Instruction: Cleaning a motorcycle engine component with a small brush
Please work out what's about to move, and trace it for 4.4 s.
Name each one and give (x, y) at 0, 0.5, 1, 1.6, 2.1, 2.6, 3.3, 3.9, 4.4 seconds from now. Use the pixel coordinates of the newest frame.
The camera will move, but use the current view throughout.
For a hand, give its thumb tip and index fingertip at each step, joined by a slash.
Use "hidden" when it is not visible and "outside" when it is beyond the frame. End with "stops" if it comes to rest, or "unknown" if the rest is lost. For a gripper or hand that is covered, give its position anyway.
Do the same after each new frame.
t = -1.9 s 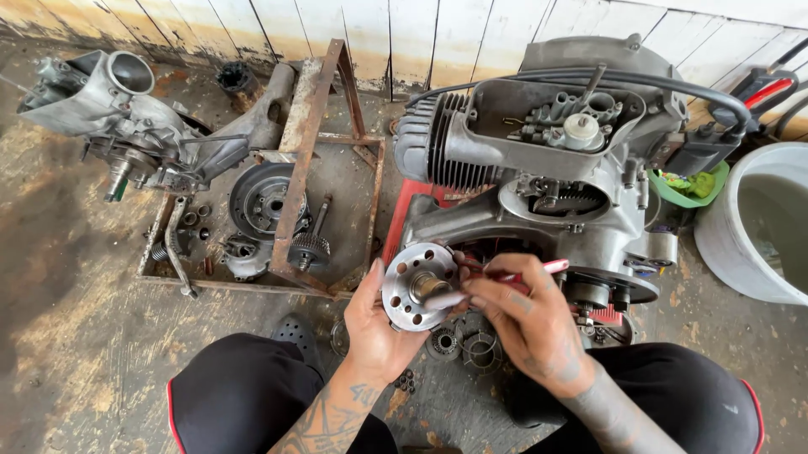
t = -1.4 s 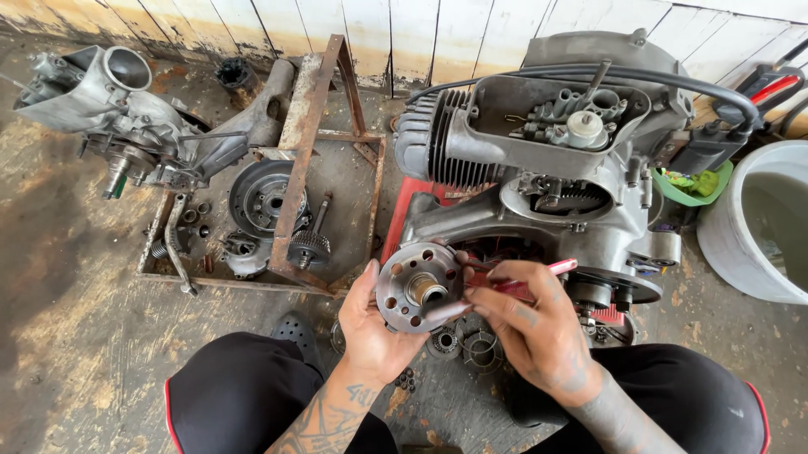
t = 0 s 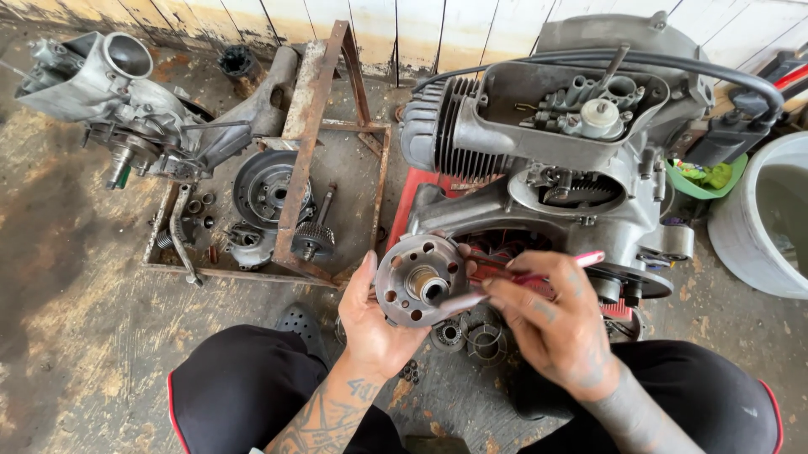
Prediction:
round metal clutch hub with shaft: (420, 281) (423, 279) (430, 284) (438, 288) (443, 291) (443, 290) (443, 294) (416, 272) (422, 275)
red toothbrush: (520, 279) (525, 274) (520, 280) (529, 266) (528, 271) (540, 269) (528, 281) (529, 265) (516, 276)
left hand: (374, 253)/(442, 234) (375, 255)/(436, 238) (388, 258)/(452, 242) (398, 259)/(456, 244) (412, 258)/(466, 255) (408, 254)/(459, 250) (419, 266)/(463, 258) (372, 245)/(424, 232) (379, 271)/(419, 247)
right hand: (498, 301)/(489, 282) (504, 296)/(494, 278) (495, 304)/(480, 287) (512, 283)/(502, 263) (502, 284)/(490, 264) (513, 262)/(504, 254) (505, 286)/(492, 267) (520, 261)/(513, 254) (506, 278)/(500, 259)

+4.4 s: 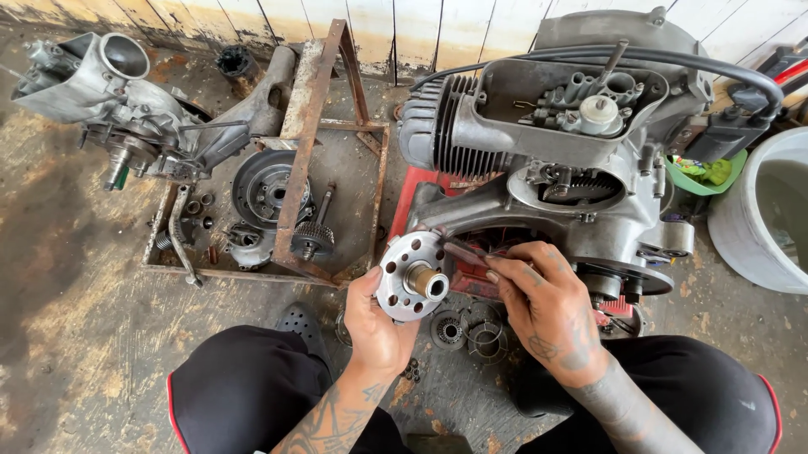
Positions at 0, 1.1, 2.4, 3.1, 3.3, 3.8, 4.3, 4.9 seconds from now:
round metal clutch hub with shaft: (414, 276) (394, 270) (396, 271) (380, 270) (381, 269) (370, 273) (344, 306) (341, 355)
red toothbrush: (508, 275) (506, 272) (491, 282) (476, 293) (469, 300) (523, 294) (499, 385) (486, 407)
left hand: (371, 273)/(411, 248) (354, 261)/(392, 226) (354, 255)/(388, 251) (340, 257)/(374, 225) (345, 273)/(378, 220) (333, 262)/(366, 234) (305, 291)/(349, 266) (337, 343)/(339, 343)
right hand: (498, 277)/(491, 259) (493, 265)/(482, 257) (483, 276)/(468, 274) (469, 288)/(457, 287) (464, 303)/(454, 291) (518, 295)/(514, 282) (496, 391)/(493, 381) (464, 405)/(464, 398)

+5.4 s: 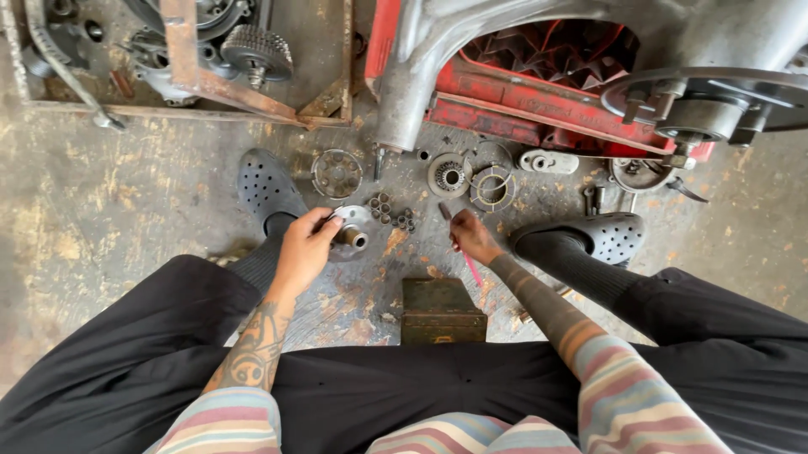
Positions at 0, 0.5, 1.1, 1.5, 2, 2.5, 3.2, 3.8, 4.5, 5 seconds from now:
round metal clutch hub with shaft: (350, 235) (359, 262) (345, 255) (337, 253) (381, 251) (475, 221) (459, 235) (442, 228) stops
red toothbrush: (461, 243) (422, 256) (446, 222) (455, 238) (460, 248) (465, 260) stops
silver clutch basket with seven holes: (337, 174) (337, 174) (337, 174) (337, 174) (337, 174) (337, 174) (337, 174) (337, 174) (344, 179) (379, 201)
left hand: (340, 223)/(341, 215) (364, 234)/(367, 233) (343, 241)/(344, 241) (344, 250)/(340, 244) (359, 244)/(359, 237) (357, 258)/(357, 245) (330, 238)/(324, 221) (339, 221)/(305, 167) (360, 206)/(339, 178) (388, 233)/(372, 172)
right hand: (450, 224)/(451, 222) (393, 251)/(401, 253) (437, 225)/(436, 221) (450, 233)/(465, 227) (401, 233)/(398, 230) (487, 210)/(484, 206) (492, 231)/(489, 226) (477, 243)/(476, 241) (372, 176)/(376, 167) (406, 190)/(412, 192)

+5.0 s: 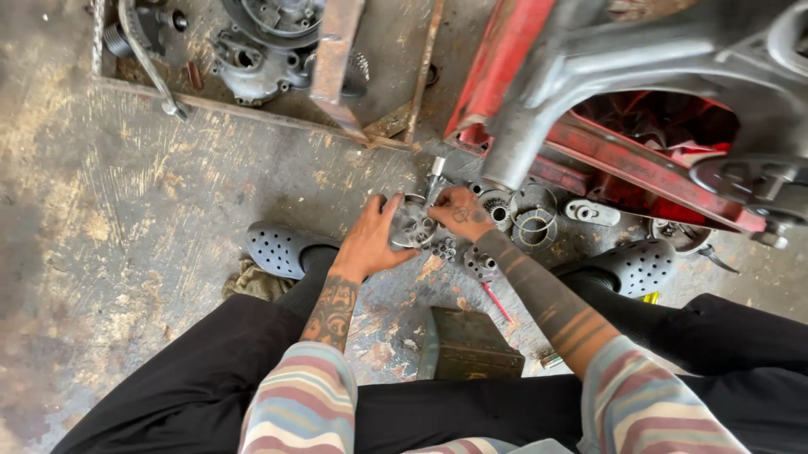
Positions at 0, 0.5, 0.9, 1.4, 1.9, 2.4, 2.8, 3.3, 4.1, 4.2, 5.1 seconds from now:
red toothbrush: (491, 295) (491, 295) (491, 295) (505, 278) (533, 272) (590, 297) (588, 304) (767, 204) (771, 282) (644, 324) (734, 294)
silver clutch basket with seven holes: (412, 223) (437, 221) (397, 238) (386, 198) (420, 192) (416, 184) (431, 199) (463, 201) (448, 192) (445, 201) (440, 214)
left hand: (414, 253)/(401, 192) (442, 247)/(439, 195) (354, 208)/(430, 182) (319, 169)/(426, 121) (337, 164)/(450, 117) (310, 143)/(433, 83) (334, 147)/(460, 109) (376, 153)/(461, 122) (354, 155)/(447, 112) (351, 158)/(460, 107) (353, 182)/(455, 106)
right hand: (433, 211)/(437, 213) (488, 242)/(494, 233) (485, 262)/(489, 265) (494, 278)/(503, 280) (517, 266)/(525, 270) (607, 292)/(585, 282) (533, 242)/(538, 221) (591, 172)/(613, 138) (568, 187)/(583, 168) (529, 231)/(544, 203) (566, 202)/(586, 176)

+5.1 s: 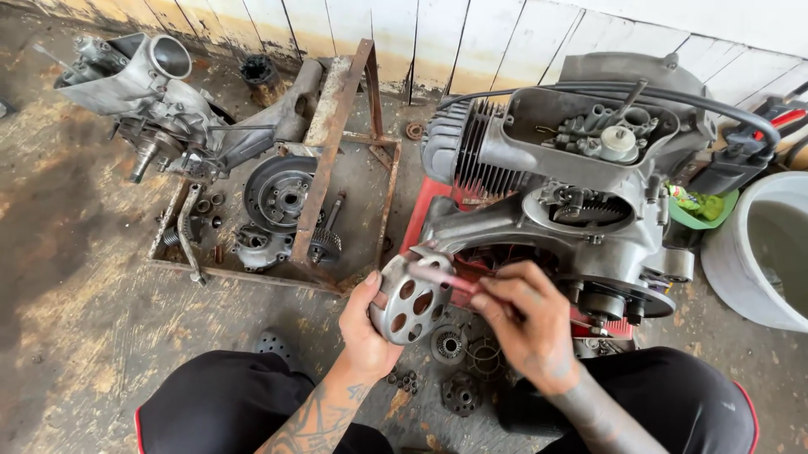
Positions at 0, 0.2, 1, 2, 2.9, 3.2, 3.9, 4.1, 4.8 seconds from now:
red toothbrush: (477, 289) (450, 310) (437, 318) (480, 296) (498, 261) (500, 248) (498, 249) (476, 267) (441, 315)
silver clutch basket with seven holes: (412, 298) (409, 292) (379, 271) (400, 285) (403, 286) (410, 289) (397, 284) (388, 279) (378, 274)
left hand: (371, 276)/(422, 250) (366, 268)/(419, 249) (330, 252)/(387, 226) (353, 258)/(413, 243) (351, 259)/(410, 247) (365, 260)/(415, 248) (346, 258)/(402, 240) (335, 258)/(390, 237) (328, 258)/(379, 238)
right hand: (478, 298)/(485, 284) (461, 312)/(468, 296) (453, 317)/(460, 306) (489, 307)/(492, 289) (495, 280)/(501, 266) (494, 268)/(509, 258) (491, 267)/(506, 259) (478, 291)/(491, 282) (453, 317)/(468, 310)

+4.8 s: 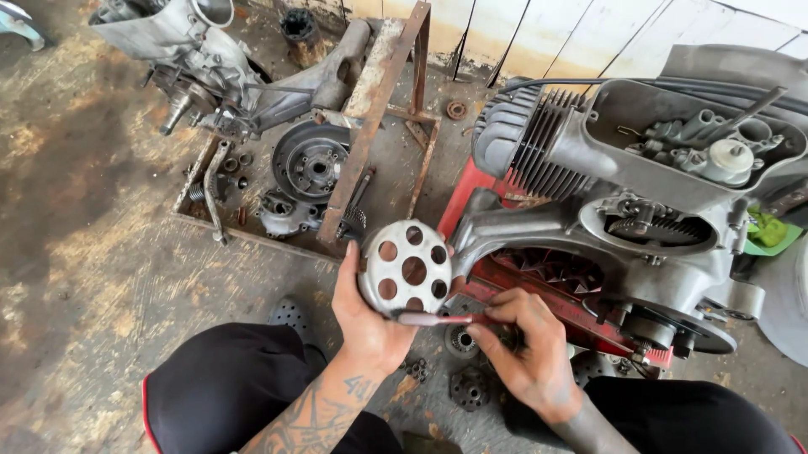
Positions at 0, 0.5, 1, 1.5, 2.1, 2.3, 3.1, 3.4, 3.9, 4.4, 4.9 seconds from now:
red toothbrush: (467, 320) (464, 317) (459, 315) (486, 297) (484, 321) (478, 327) (495, 318) (494, 313) (517, 296) (510, 284) (498, 290)
silver clutch basket with seven holes: (407, 270) (431, 284) (440, 291) (427, 284) (401, 271) (405, 274) (409, 279) (411, 279) (407, 281) (418, 282) (429, 291)
left hand: (355, 246)/(412, 230) (384, 253)/(436, 245) (402, 259)/(450, 260) (381, 251)/(424, 245) (351, 245)/(418, 225) (356, 244)/(427, 225) (374, 253)/(437, 234) (379, 259)/(438, 238) (377, 257)/(435, 236) (365, 256)/(423, 240) (386, 261)/(424, 252)
right hand: (480, 324)/(498, 319) (475, 327)/(492, 315) (475, 323)/(491, 311) (478, 307)/(499, 306) (491, 330)/(510, 316) (495, 325)/(514, 322) (498, 333)/(515, 316) (494, 327)/(516, 311) (506, 317)/(525, 302) (503, 311)/(518, 300) (496, 314)/(511, 307)

